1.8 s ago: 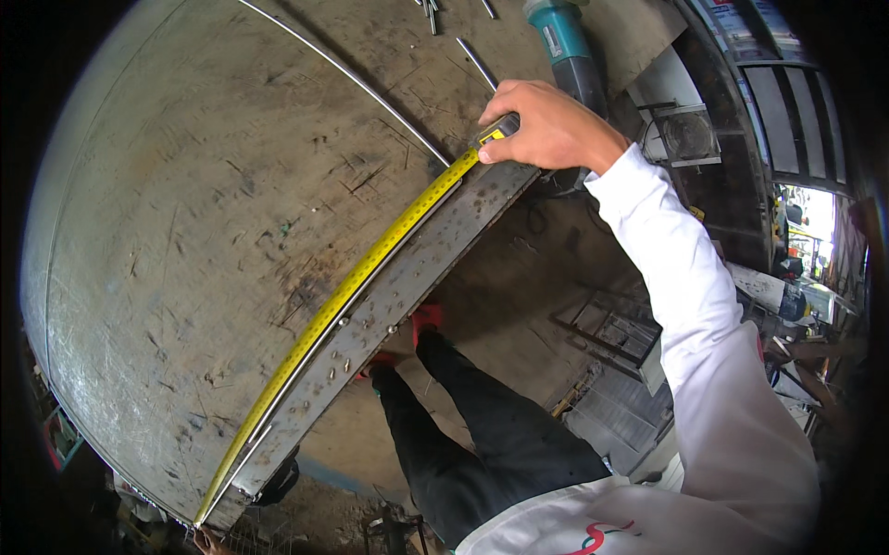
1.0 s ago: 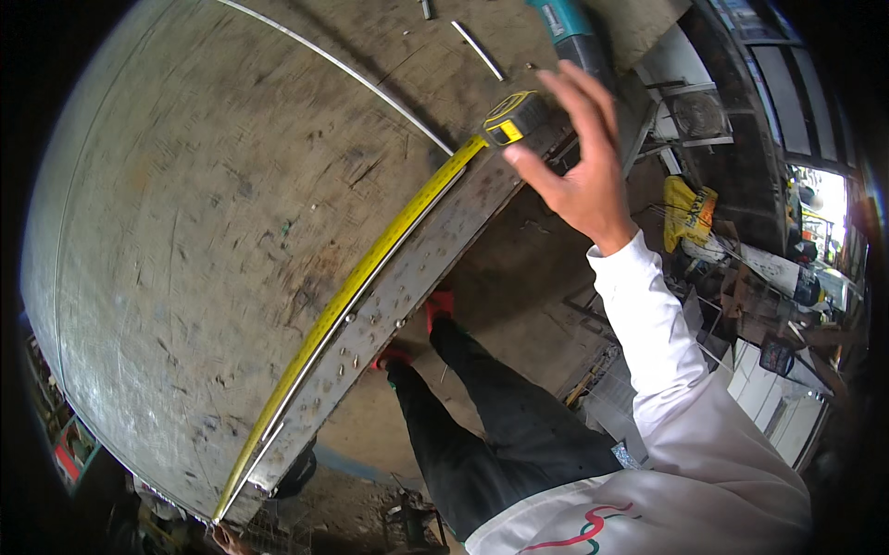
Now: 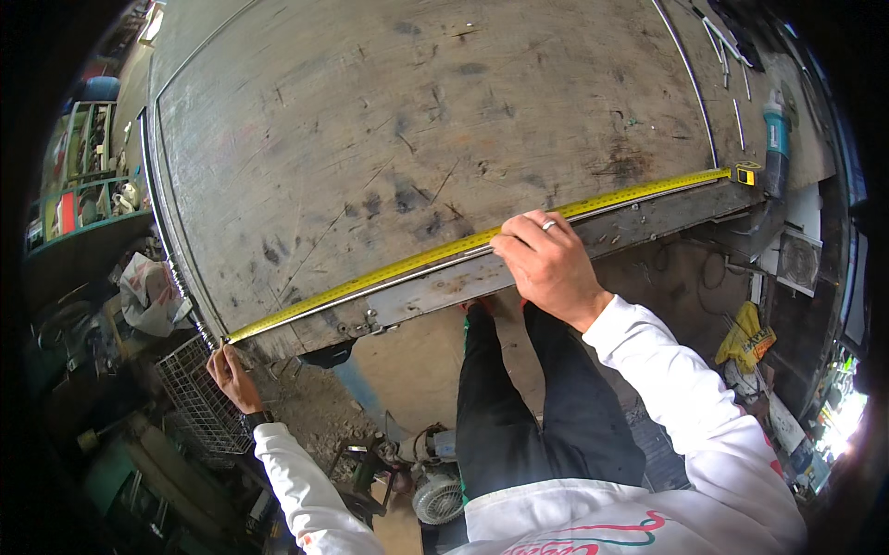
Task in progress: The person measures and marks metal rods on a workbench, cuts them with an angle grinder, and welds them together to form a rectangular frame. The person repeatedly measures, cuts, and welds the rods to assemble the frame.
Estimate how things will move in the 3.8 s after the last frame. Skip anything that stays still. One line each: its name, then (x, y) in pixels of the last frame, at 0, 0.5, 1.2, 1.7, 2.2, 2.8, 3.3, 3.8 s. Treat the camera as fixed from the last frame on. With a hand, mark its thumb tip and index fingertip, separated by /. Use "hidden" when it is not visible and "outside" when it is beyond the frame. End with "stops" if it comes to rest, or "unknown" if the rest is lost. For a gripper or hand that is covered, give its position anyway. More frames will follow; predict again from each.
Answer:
metal rod bent into a rectangular frame: (461, 259) (462, 260) (472, 254) (461, 258) (482, 249) (450, 258) (418, 266) (412, 268)
left hand: (229, 348)/(226, 345) (224, 344)/(215, 338) (388, 299)/(388, 282) (469, 270)/(477, 245) (457, 265)/(460, 250) (430, 268)/(429, 257) (397, 277)/(397, 264) (392, 277)/(387, 266)
right hand: (507, 252)/(503, 246) (508, 253)/(503, 248) (508, 258)/(501, 249) (511, 253)/(500, 241) (648, 232)/(649, 222) (718, 170)/(749, 150) stops

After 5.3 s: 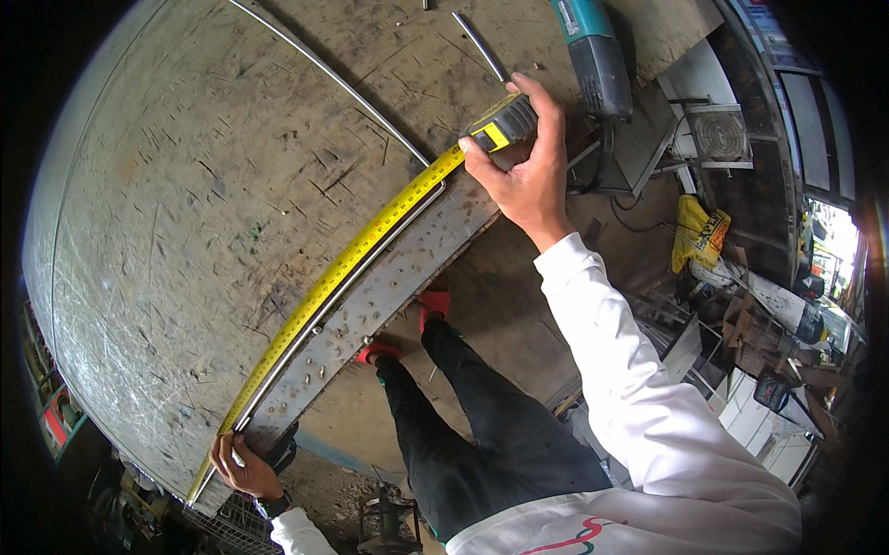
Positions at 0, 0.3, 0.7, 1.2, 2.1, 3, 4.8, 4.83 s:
yellow and black tape measure: (503, 123) (501, 123) (501, 125) (496, 126) (548, 95) (501, 76) (331, 202) (331, 202)
metal rod bent into a rectangular frame: (242, 425) (241, 424) (239, 425) (242, 430) (254, 409) stops
left hand: (233, 438)/(226, 435) (232, 438)/(226, 435) (230, 438)/(222, 435) (237, 437)/(229, 437) (262, 407)/(240, 416) stops
right hand: (466, 145)/(515, 81) (465, 147)/(515, 81) (462, 148)/(513, 81) (459, 145)/(509, 81) (507, 104)/(559, 61) (467, 80)/(490, 56) (277, 410)/(253, 400) (273, 408)/(253, 398)

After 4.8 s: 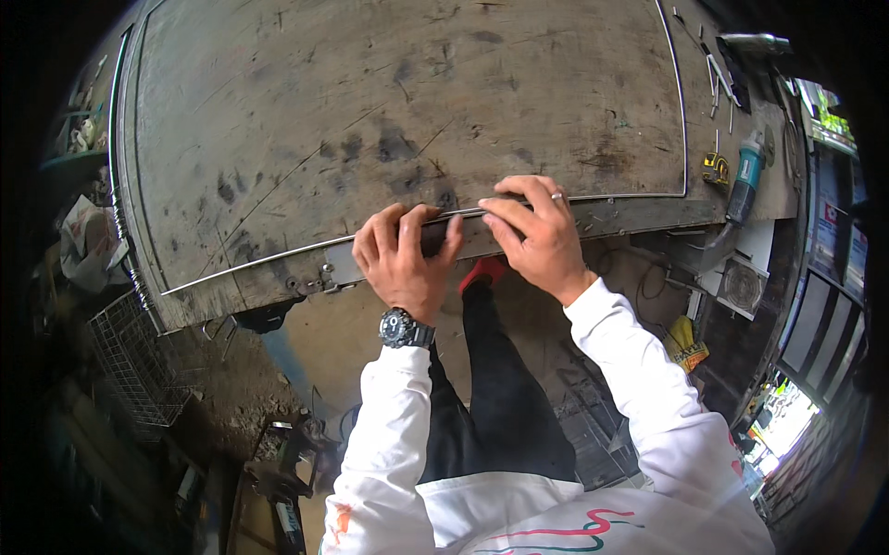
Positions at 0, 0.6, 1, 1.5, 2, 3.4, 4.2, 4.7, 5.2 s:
teal angle grinder: (747, 172) (747, 172) (747, 172) (747, 172) (747, 172) (745, 180) (656, 343) (607, 382) (594, 381)
metal rod bent into a rectangular frame: (458, 212) (434, 214) (432, 215) (431, 216) (430, 215) (411, 217) (436, 214) stops
left hand: (452, 220)/(428, 212) (364, 242)/(362, 226) (352, 252)/(354, 230) (355, 251)/(355, 230) (354, 250)/(354, 229) (345, 257)/(340, 233) (584, 484)/(600, 445) (538, 484)/(558, 424) (539, 483)/(556, 414)
right hand: (493, 220)/(485, 197) (484, 214)/(484, 206) (484, 215)/(483, 207) (484, 216)/(484, 207) (483, 218)/(482, 205) (739, 183)/(741, 187) (711, 344)/(623, 279) (684, 386)/(607, 318) (610, 353)/(597, 322)

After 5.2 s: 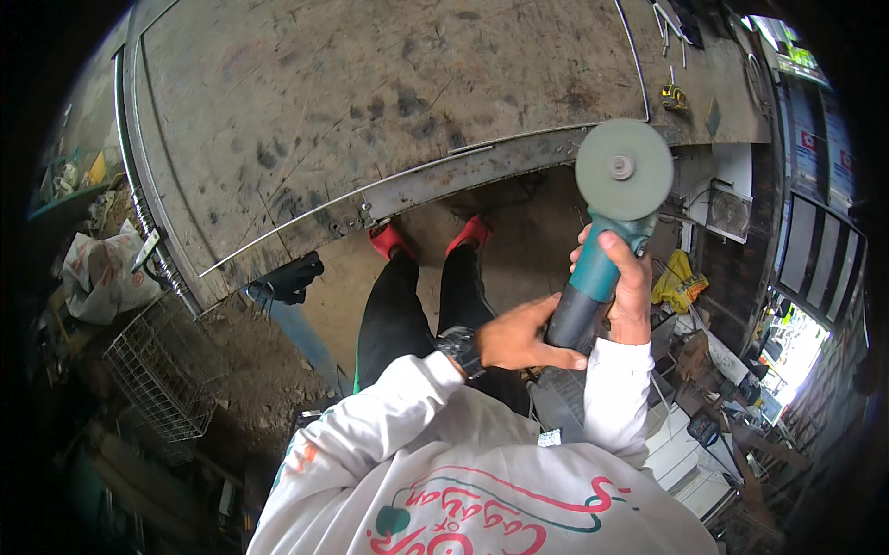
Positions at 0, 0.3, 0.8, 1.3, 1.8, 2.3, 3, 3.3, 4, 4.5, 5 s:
teal angle grinder: (601, 253) (565, 225) (522, 209) (515, 208) (513, 207) (510, 207) (511, 211) (514, 218) (507, 226) (503, 218) (504, 217)
left hand: (577, 369)/(577, 309) (397, 182)/(400, 165) (393, 183)/(400, 171) (393, 183)/(402, 172) (392, 184)/(403, 172) (394, 181)/(401, 171) (399, 178)/(401, 172) (402, 173)/(404, 166) (404, 171)/(405, 165) stops
right hand: (608, 232)/(594, 221) (549, 219)/(571, 184) (508, 213)/(529, 169) (502, 215)/(524, 172) (499, 214)/(522, 170) (495, 215)/(525, 169) (493, 200)/(518, 161) (493, 195)/(524, 154) (498, 195)/(516, 158) (503, 206)/(524, 167) (501, 202)/(524, 158)

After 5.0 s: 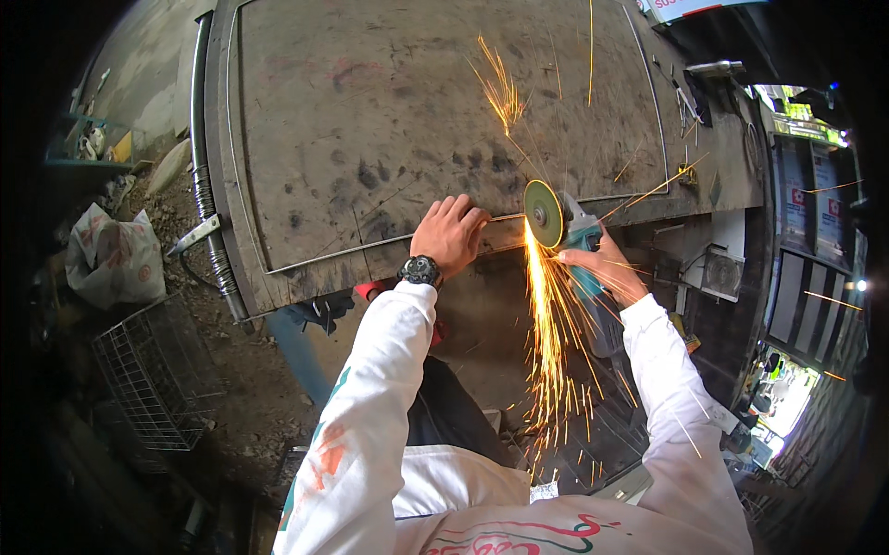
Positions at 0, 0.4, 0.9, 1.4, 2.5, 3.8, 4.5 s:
teal angle grinder: (583, 264) (576, 266) (579, 261) (590, 265) (569, 295) (572, 289) (578, 347)
left hand: (481, 225)/(484, 218) (479, 221)/(482, 215) (480, 221)/(481, 215) (481, 224)/(479, 214) (474, 244)/(484, 230) (478, 236)/(486, 228) (475, 234)/(475, 226)
right hand: (561, 255)/(573, 221) (555, 258)/(571, 226) (557, 253)/(569, 227) (572, 253)/(583, 229) (552, 286)/(569, 254) (549, 279)/(564, 249) (572, 336)/(579, 322)

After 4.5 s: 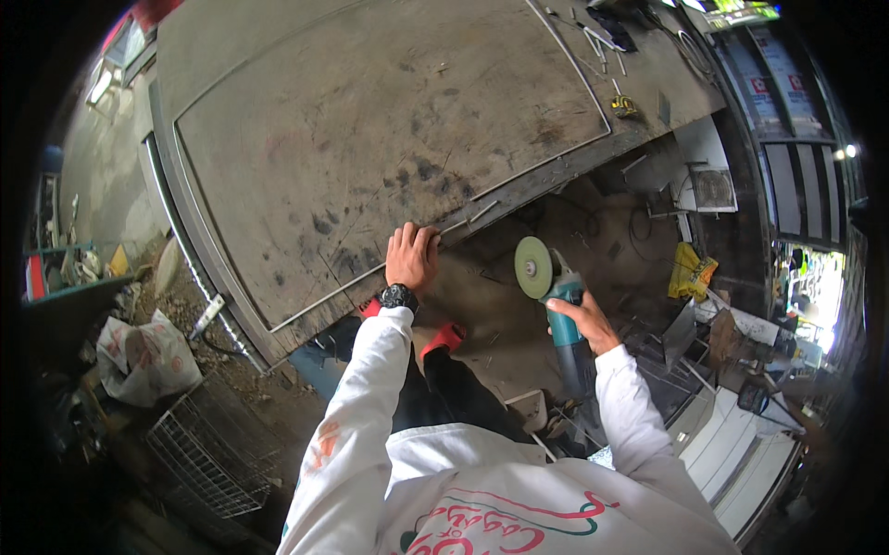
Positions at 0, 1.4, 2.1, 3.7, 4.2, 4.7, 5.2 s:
teal angle grinder: (563, 308) (653, 113) (650, 109) (613, 261) (540, 253) (518, 230) (517, 237)
metal rod bent into a rectangular frame: (456, 226) (434, 241) (416, 243) (445, 234) (453, 224) (446, 218) (447, 210)
left hand: (434, 238)/(432, 231) (537, 226)/(520, 225) (393, 265)/(388, 253) (411, 258)/(403, 245) (414, 249)/(401, 242) (411, 242)/(396, 237) (407, 235)/(390, 231)
right hand: (550, 300)/(559, 284) (645, 120)/(647, 123) (644, 112)/(643, 116) (606, 231)/(609, 224) (525, 256)/(533, 213) (504, 251)/(529, 200) (501, 257)/(530, 212)

